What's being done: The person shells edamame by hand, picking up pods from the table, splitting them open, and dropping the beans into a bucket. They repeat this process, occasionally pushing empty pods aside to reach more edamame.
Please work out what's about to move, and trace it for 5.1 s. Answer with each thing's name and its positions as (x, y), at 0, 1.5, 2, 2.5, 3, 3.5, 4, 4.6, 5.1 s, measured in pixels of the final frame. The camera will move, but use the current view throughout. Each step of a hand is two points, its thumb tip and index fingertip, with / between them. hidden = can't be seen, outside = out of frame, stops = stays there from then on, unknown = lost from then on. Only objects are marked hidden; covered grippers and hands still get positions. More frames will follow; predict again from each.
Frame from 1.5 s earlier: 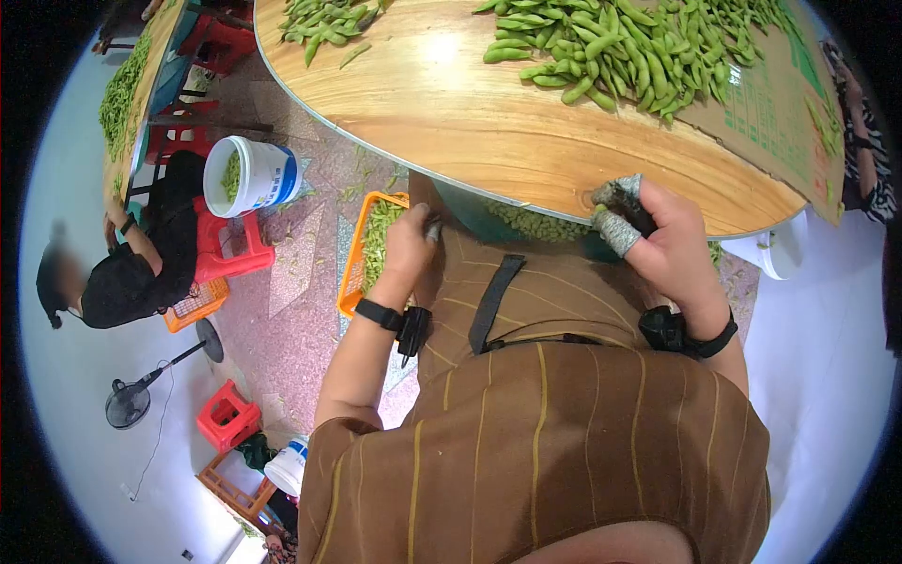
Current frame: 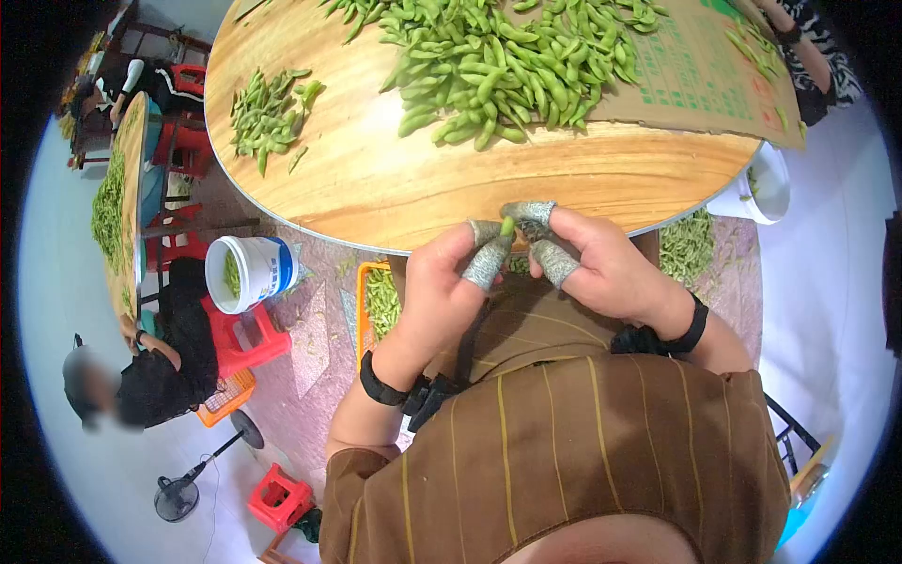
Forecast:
green edamame pod: (507, 227) (436, 295) hidden hidden hidden hidden hidden hidden hidden
green edamame pod: hidden hidden hidden (546, 180) (549, 208) (546, 202) (521, 206) (538, 238) (559, 227)
left hand: (498, 247)/(506, 239) (431, 306)/(428, 301) (488, 246)/(486, 226) (541, 212)/(553, 216) (539, 241)/(538, 219) (540, 225)/(530, 225) (510, 225)/(526, 225) (542, 248)/(546, 256) (544, 231)/(561, 238)
right hand: (543, 251)/(513, 219) (555, 283)/(540, 270) (567, 123)/(570, 113) (586, 214)/(563, 199) (587, 234)/(544, 200) (577, 230)/(545, 199) (566, 227)/(554, 204) (546, 232)/(542, 237) (575, 215)/(570, 204)

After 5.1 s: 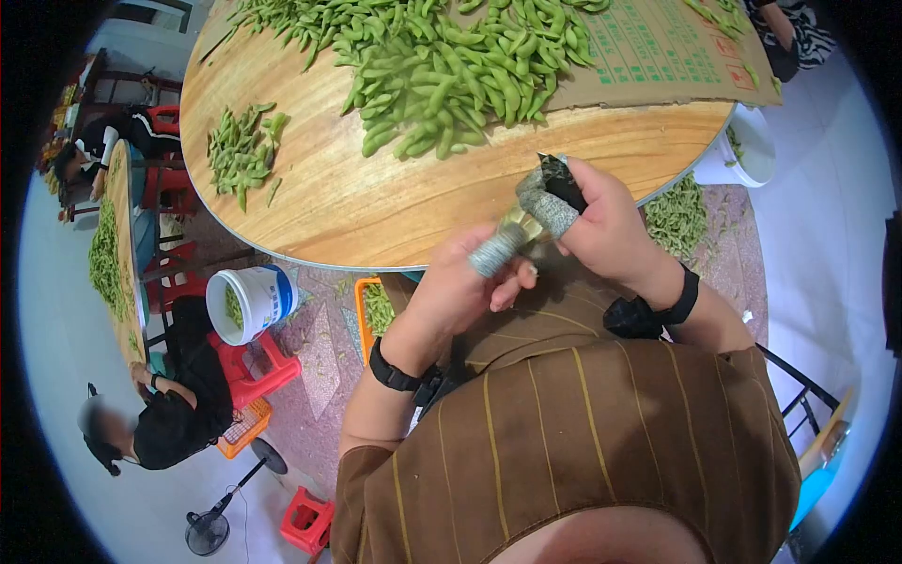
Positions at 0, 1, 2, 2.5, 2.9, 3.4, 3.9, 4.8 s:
green edamame pod: (523, 226) (505, 232) (597, 230) hidden hidden hidden hidden hidden
green edamame pod: hidden hidden hidden hidden (424, 202) (421, 204) (467, 194) (465, 203)
left hand: (508, 231)/(526, 236) (493, 231)/(503, 239) (466, 270)/(469, 256) (426, 171)/(416, 161) (422, 225)/(423, 195) (415, 228)/(418, 193) (455, 216)/(466, 204) (469, 234)/(478, 222)
right hand: (537, 211)/(531, 201) (509, 232)/(513, 222) (643, 221)/(633, 204) (740, 235)/(736, 220) (500, 188)/(473, 160) (515, 256)/(504, 232) (501, 234)/(482, 207) (511, 253)/(490, 199)

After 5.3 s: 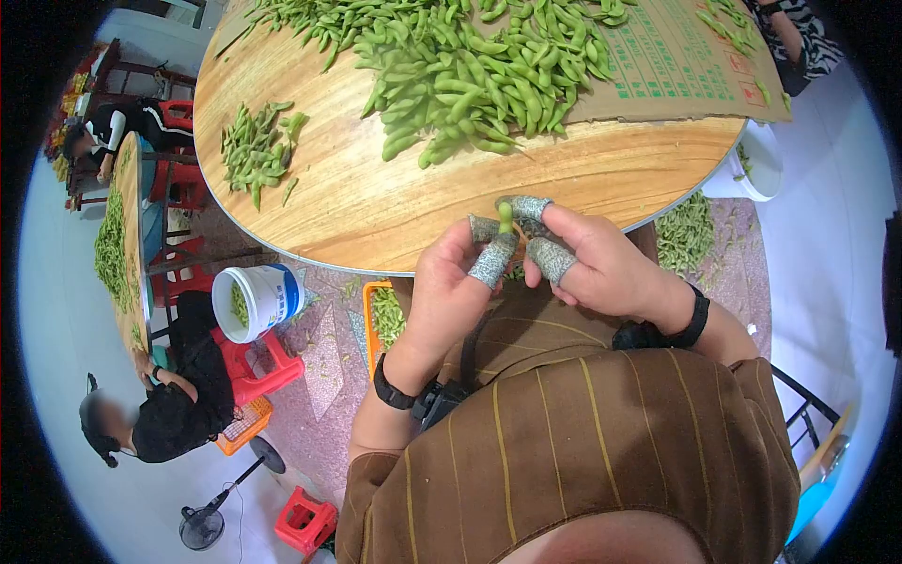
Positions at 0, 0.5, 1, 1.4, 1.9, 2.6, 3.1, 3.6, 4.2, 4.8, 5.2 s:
green edamame pod: (506, 217) (519, 223) (515, 221) (519, 246) (513, 261) (534, 288) (525, 270) (500, 287) hidden hidden hidden
green edamame pod: hidden hidden hidden hidden hidden hidden hidden hidden hidden (489, 216) (507, 220)
left hand: (507, 251)/(511, 237) (515, 247)/(521, 237) (499, 240)/(508, 236) (497, 284)/(518, 269) (490, 286)/(507, 282) (516, 299)/(520, 300) (483, 275)/(499, 273) (487, 261)/(485, 242) (438, 286)/(437, 272) (498, 238)/(504, 228) (507, 253)/(520, 247)
right hand: (549, 255)/(512, 223) (555, 246)/(518, 234) (549, 242)/(519, 227) (531, 251)/(528, 215) (542, 259)/(544, 234) (539, 282)/(532, 278) (539, 271)/(534, 261) (532, 289)/(533, 262) (538, 158)/(539, 141) (546, 246)/(523, 225) (553, 258)/(519, 241)

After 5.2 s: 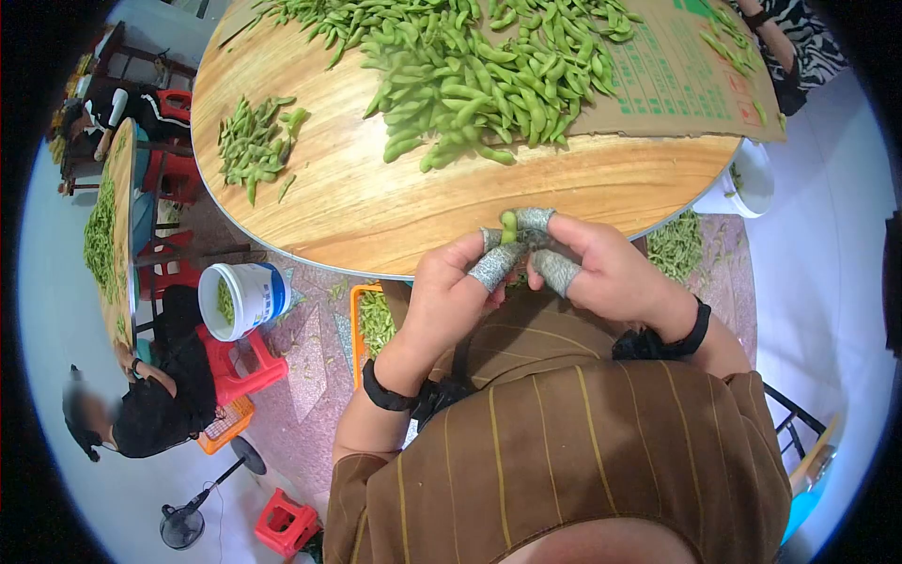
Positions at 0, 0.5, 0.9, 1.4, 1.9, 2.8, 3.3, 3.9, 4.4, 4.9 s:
green edamame pod: (509, 227) (517, 241) (520, 244) (530, 260) (438, 313) hidden hidden hidden hidden hidden
green edamame pod: (496, 155) (496, 155) (496, 155) (496, 155) (496, 155) (484, 176) (512, 214) (520, 225) (523, 239) (513, 231)
left hand: (507, 260)/(519, 255) (515, 269)/(525, 264) (508, 269)/(511, 265) (500, 305)/(523, 295) (418, 336)/(422, 319) (450, 221)/(455, 197) (511, 242)/(522, 233) (521, 250)/(528, 238) (521, 260)/(512, 249) (511, 257)/(524, 255)
right hand: (553, 266)/(521, 248) (553, 262)/(513, 239) (552, 259)/(518, 236) (531, 280)/(535, 247) (543, 266)/(535, 245) (511, 185)/(516, 167) (557, 242)/(541, 214) (559, 252)/(530, 219) (554, 259)/(524, 237) (562, 239)/(556, 207)

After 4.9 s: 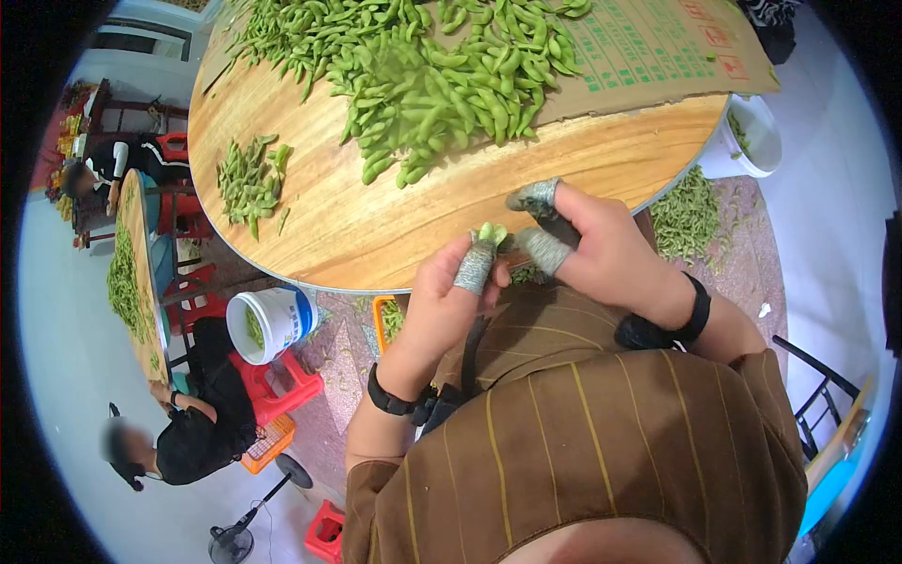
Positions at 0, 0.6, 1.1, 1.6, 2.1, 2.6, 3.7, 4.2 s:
green edamame pod: (490, 234) (453, 257) (493, 287) (504, 273) hidden hidden hidden hidden
green edamame pod: hidden hidden hidden hidden hidden (493, 201) (503, 242) (487, 235)
left hand: (487, 262)/(499, 258) (456, 293)/(468, 284) (499, 311)/(502, 308) (502, 298)/(500, 290) (411, 367)/(396, 364) (458, 239)/(449, 221) (500, 265)/(498, 251) (487, 254)/(480, 250)
right hand: (529, 239)/(520, 206) (521, 283)/(510, 259) (501, 284)/(502, 283) (501, 276)/(502, 263) (515, 223)/(512, 203) (505, 201)/(513, 181) (525, 250)/(491, 233) (532, 262)/(493, 245)

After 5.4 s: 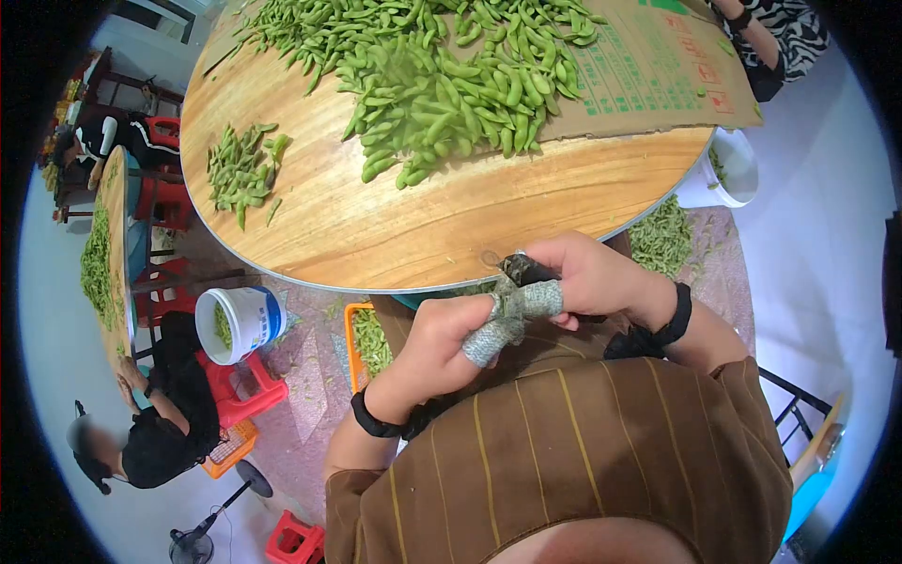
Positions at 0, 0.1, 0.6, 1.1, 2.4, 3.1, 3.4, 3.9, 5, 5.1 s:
green edamame pod: hidden hidden hidden (509, 227) (488, 235) (482, 217) (474, 228) (473, 238) (494, 291) (489, 297)
left hand: (500, 337)/(501, 328) (493, 341)/(497, 332) (411, 360)/(391, 357) (494, 250)/(499, 240) (460, 265)/(481, 256) (465, 250)/(463, 248) (449, 237)/(470, 244) (451, 252)/(461, 250) (469, 271)/(487, 285) (471, 281)/(488, 291)
right hand: (512, 300)/(509, 298) (511, 303)/(507, 304) (479, 131)/(491, 119) (533, 231)/(518, 207) (520, 256)/(487, 247) (511, 243)/(474, 210) (511, 258)/(479, 230) (501, 250)/(487, 220) (505, 287)/(504, 261) (498, 290)/(500, 261)

